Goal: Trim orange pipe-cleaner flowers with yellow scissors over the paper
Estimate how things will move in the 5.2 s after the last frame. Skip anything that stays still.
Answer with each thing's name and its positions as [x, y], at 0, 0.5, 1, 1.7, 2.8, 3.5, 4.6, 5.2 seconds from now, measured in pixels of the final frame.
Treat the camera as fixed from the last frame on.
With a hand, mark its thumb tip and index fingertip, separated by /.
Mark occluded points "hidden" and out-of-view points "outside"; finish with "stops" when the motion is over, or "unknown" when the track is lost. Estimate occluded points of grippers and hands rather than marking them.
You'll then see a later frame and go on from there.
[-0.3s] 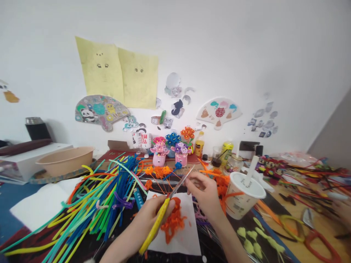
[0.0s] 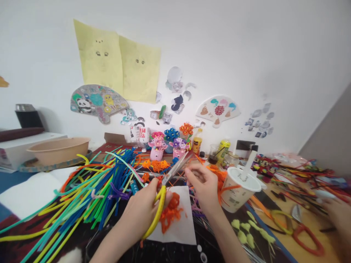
yellow and red handled scissors: [163, 187] [170, 189] [170, 190] [171, 190] [170, 192] [169, 193] [169, 190] [150, 179]
orange pipe-cleaner flower: [174, 199] hidden hidden [170, 202] hidden hidden hidden [190, 195]
left hand: [166, 194]/[161, 196] [175, 195]/[167, 201] [175, 194]/[167, 205] [175, 196]/[168, 208] [175, 198]/[169, 214] [174, 198]/[168, 214] [172, 195]/[165, 211] [146, 186]/[141, 179]
right hand: [186, 170]/[186, 173] [186, 172]/[187, 174] [185, 173]/[185, 175] [185, 174]/[184, 175] [184, 175]/[183, 177] [183, 176]/[183, 180] [184, 174]/[184, 178] [203, 166]/[205, 168]

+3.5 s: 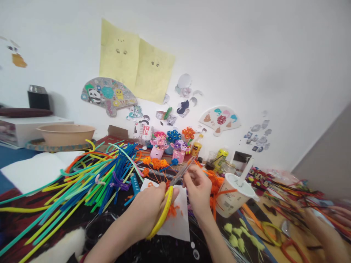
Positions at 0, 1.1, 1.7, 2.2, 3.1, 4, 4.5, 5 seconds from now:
yellow and red handled scissors: [171, 186] [171, 183] [153, 172] [152, 176] [152, 175] [158, 177] [152, 170] [153, 173]
orange pipe-cleaner flower: hidden hidden [189, 192] [188, 191] [189, 191] [193, 191] [191, 187] [196, 184]
left hand: [176, 190]/[167, 205] [174, 188]/[164, 202] [147, 177]/[144, 171] [136, 174]/[147, 167] [138, 171]/[150, 167] [141, 172]/[154, 168] [136, 169]/[147, 164] [135, 170]/[147, 166]
right hand: [185, 172]/[185, 176] [186, 170]/[185, 174] [205, 165]/[205, 168] [204, 166]/[205, 168] [206, 166]/[206, 168] [210, 164]/[209, 166] [207, 162]/[206, 164] [212, 163]/[211, 164]

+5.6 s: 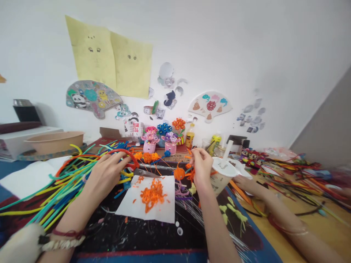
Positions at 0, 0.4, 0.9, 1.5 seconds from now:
left hand: [116, 167]/[130, 161] [124, 168]/[130, 158] [130, 171]/[132, 166] [125, 170]/[132, 161]

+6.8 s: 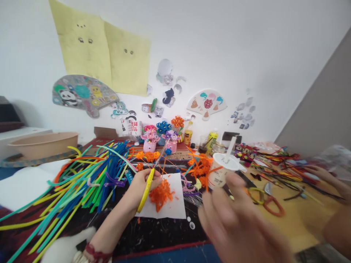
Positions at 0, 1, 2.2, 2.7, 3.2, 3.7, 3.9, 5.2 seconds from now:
yellow and red handled scissors: [152, 172] [147, 171] [153, 173] [151, 171] [151, 172] [152, 172] [151, 170] [159, 175]
right hand: [228, 195]/[213, 176] [160, 173]/[161, 177] [162, 178]/[165, 182] [164, 173]/[166, 177] [162, 175]/[165, 181] [163, 176]/[164, 182] [164, 172]/[165, 178] [172, 164]/[172, 169]

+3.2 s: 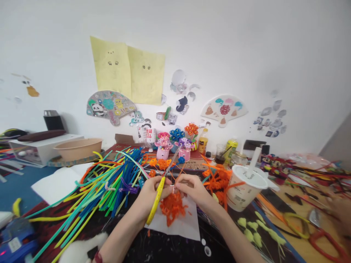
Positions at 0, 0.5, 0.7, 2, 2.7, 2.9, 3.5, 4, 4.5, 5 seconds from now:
yellow and red handled scissors: [163, 180] [164, 180] [163, 178] [171, 184] stops
left hand: [178, 191]/[172, 186] [181, 191]/[174, 188] [179, 189]/[172, 186] [175, 189]/[167, 188] [174, 188]/[164, 191] [174, 189]/[164, 193] [172, 186]/[162, 193] [171, 189]/[161, 195] [169, 189]/[163, 194] [171, 189]/[162, 197]
right hand: [174, 185]/[177, 191] [174, 186]/[176, 192] [176, 182]/[177, 188] [185, 173]/[185, 178] [186, 176]/[186, 182] [185, 175]/[184, 181] stops

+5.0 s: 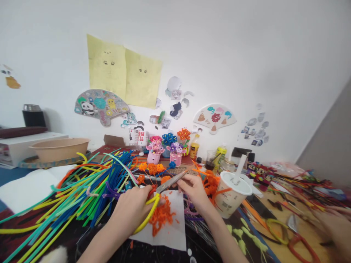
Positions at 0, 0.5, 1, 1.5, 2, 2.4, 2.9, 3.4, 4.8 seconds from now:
orange pipe-cleaner flower: [163, 202] [163, 202] [163, 202] [164, 203] [164, 203] [164, 205] [165, 205] [165, 205] [166, 210]
left hand: [160, 195]/[149, 204] [161, 197]/[150, 205] [160, 198]/[150, 207] [161, 198]/[151, 206] [162, 199]/[152, 204] [161, 197]/[151, 206] [161, 199]/[154, 202] [163, 199]/[154, 206] [166, 199]/[155, 208]
right hand: [177, 179]/[173, 185] [174, 182]/[171, 187] [174, 182]/[171, 187] [173, 186]/[171, 191] [171, 187]/[170, 192] [172, 187]/[171, 192] [171, 188]/[171, 192] [171, 188]/[170, 193] [170, 190]/[167, 196]

